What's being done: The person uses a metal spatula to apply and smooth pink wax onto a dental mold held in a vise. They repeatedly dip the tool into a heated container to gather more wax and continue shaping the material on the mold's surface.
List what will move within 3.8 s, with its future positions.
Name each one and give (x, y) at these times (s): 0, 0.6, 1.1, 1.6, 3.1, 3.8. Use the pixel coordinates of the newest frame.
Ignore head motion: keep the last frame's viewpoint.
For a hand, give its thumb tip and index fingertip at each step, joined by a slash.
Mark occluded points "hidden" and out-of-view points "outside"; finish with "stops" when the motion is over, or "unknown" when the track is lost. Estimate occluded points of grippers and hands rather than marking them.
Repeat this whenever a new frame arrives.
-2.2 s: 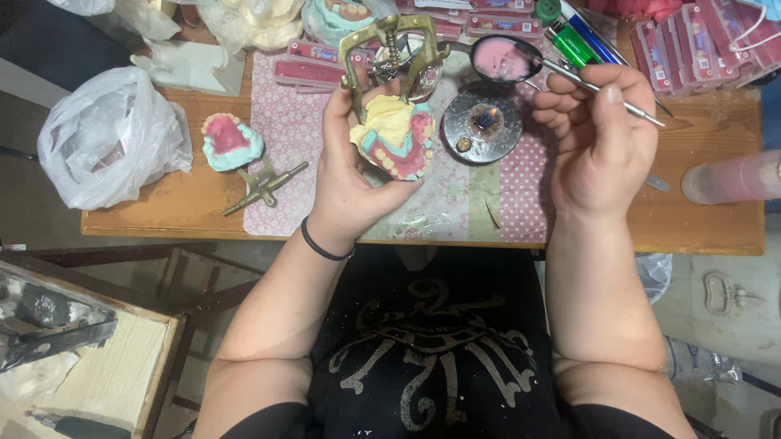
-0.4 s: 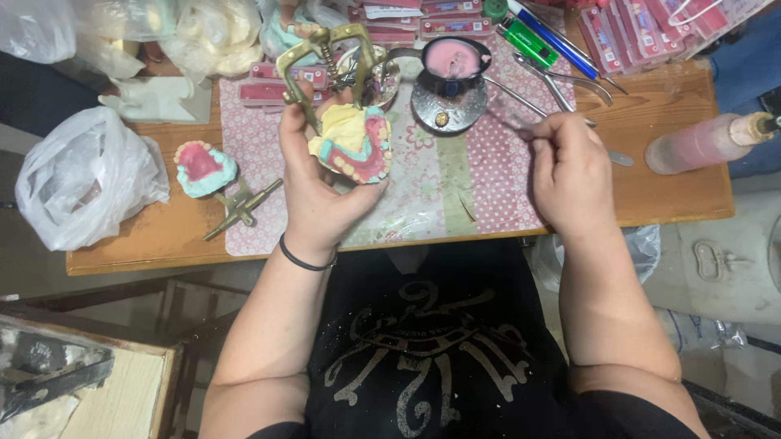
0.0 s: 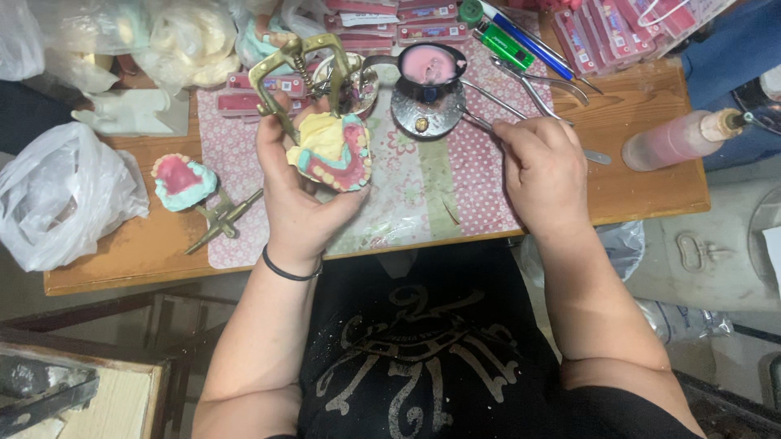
dental mold in brass articulator: (327, 129) (320, 124) (315, 129) (314, 127) (305, 123) (302, 128)
metal wax spatula: (491, 128) (502, 139) stops
left hand: (365, 183)/(281, 113) (360, 175)/(272, 104) (358, 180)/(269, 111) (355, 178)/(267, 111) (352, 174)/(258, 107) (350, 176)/(251, 112)

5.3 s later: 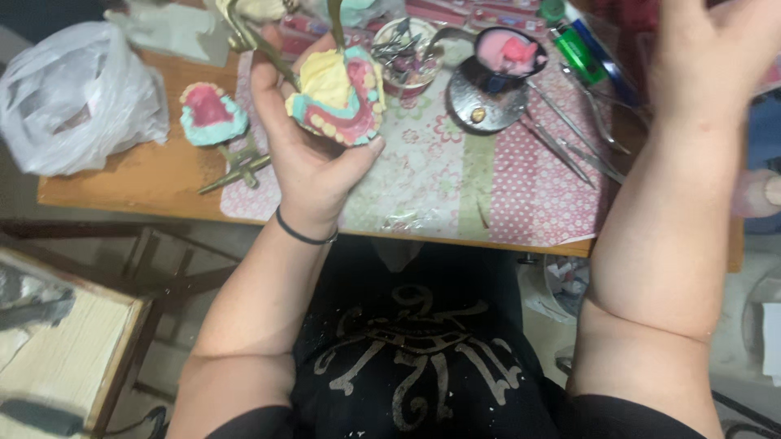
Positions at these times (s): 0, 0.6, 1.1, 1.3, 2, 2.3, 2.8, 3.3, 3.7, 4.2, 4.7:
dental mold in brass articulator: (330, 79) (177, 165) (85, 222) (217, 155) (352, 63) (361, 66) (381, 79) (397, 91) (390, 90) stops
metal wax spatula: (559, 152) (559, 152) (559, 152) (559, 152) (539, 195) (569, 130) (574, 120) stops
left hand: (376, 140)/(275, 62) (274, 211)/(72, 155) (224, 256)/outside (297, 207)/(146, 135) (400, 124)/(298, 31) (399, 126)/(306, 32) (413, 138)/(335, 42) (417, 154)/(348, 51) (415, 153)/(347, 46) (419, 153)/(354, 60) (418, 146)/(353, 44)

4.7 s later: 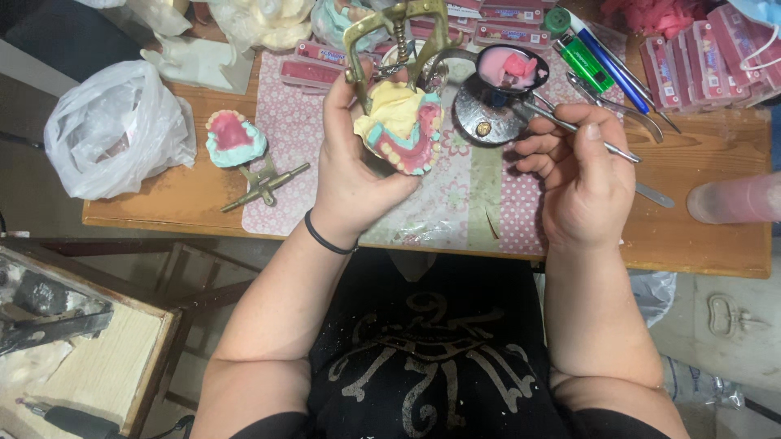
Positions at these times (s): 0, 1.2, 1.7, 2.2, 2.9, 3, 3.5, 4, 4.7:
metal wax spatula: (578, 130) (580, 131) (577, 130) (597, 122) (587, 127) (585, 127) (517, 180) (534, 174) (583, 115)
right hand: (586, 124)/(565, 116) (585, 124)/(565, 116) (587, 123)/(565, 116) (617, 120)/(595, 115) (604, 119)/(582, 116) (604, 120)/(583, 116) (545, 190)/(527, 176) (557, 181)/(538, 168) (607, 108)/(590, 104)

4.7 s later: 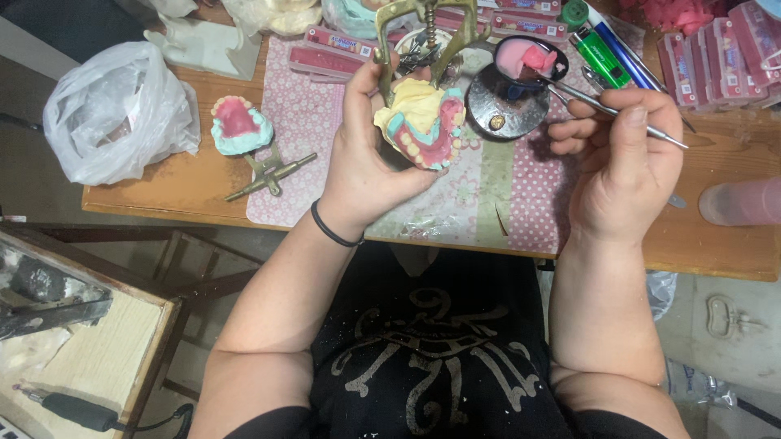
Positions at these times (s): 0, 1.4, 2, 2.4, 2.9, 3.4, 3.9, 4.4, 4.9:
metal wax spatula: (610, 111) (596, 146) (608, 110) (550, 171) (548, 172) (544, 176) (550, 183) (607, 110) (536, 175)
right hand: (634, 104)/(613, 100) (616, 147)/(597, 140) (638, 110)/(616, 105) (574, 179)/(557, 167) (566, 180)/(555, 168) (562, 188)/(546, 175) (567, 195)/(549, 184) (636, 105)/(611, 101) (559, 182)/(536, 168)

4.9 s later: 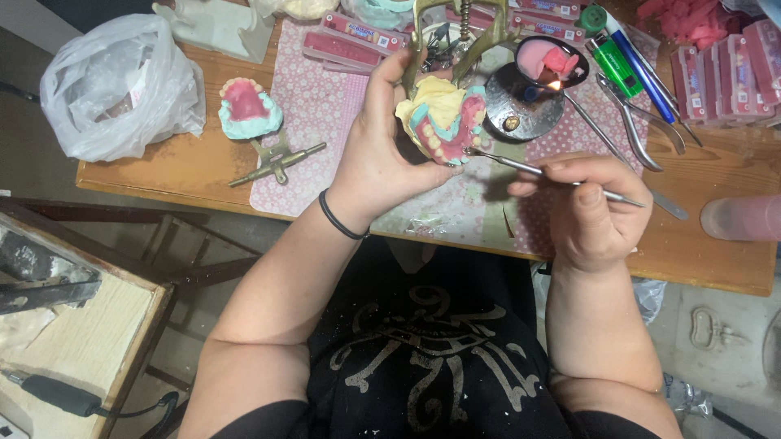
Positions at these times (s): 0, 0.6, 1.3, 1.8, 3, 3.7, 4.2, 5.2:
metal wax spatula: (555, 178) (550, 176) (544, 178) (553, 185) (554, 189) (635, 118) (550, 172) (551, 177)
left hand: (460, 161)/(412, 55) (457, 163)/(411, 55) (455, 163)/(414, 52) (458, 160)/(409, 52) (455, 164)/(408, 56) (459, 167)/(417, 58) (465, 179)/(425, 70) (461, 177)/(428, 70)
right hand: (580, 187)/(554, 171) (571, 190)/(547, 175) (567, 192)/(542, 175) (570, 198)/(547, 185) (577, 200)/(558, 187) (666, 117)/(641, 112) (577, 175)/(555, 166) (576, 182)/(555, 169)

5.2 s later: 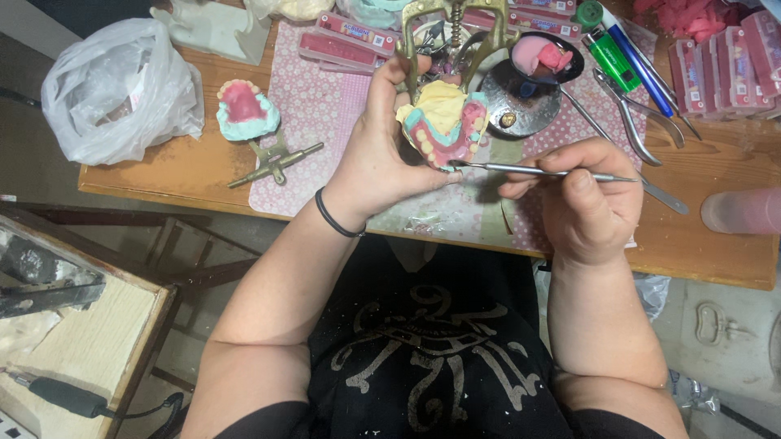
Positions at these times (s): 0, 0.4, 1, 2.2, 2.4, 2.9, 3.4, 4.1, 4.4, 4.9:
metal wax spatula: (547, 172) (554, 168) (551, 171) (638, 109) (640, 113) (569, 166) (570, 166) (649, 122) (637, 110) (585, 153)
left hand: (457, 173)/(422, 67) (461, 175)/(425, 66) (457, 172)/(412, 57) (457, 165)/(416, 47) (460, 164)/(420, 47) (455, 168)/(428, 47) (457, 168)/(425, 49) (455, 168)/(423, 52) (452, 167)/(424, 52) (453, 172)/(431, 53)
right hand: (572, 176)/(551, 164) (580, 171)/(559, 161) (573, 180)/(552, 165) (666, 101)/(638, 98) (670, 111)/(641, 106) (594, 170)/(572, 163) (592, 172)/(574, 163) (675, 122)/(643, 111) (669, 105)/(636, 98) (619, 151)/(587, 146)

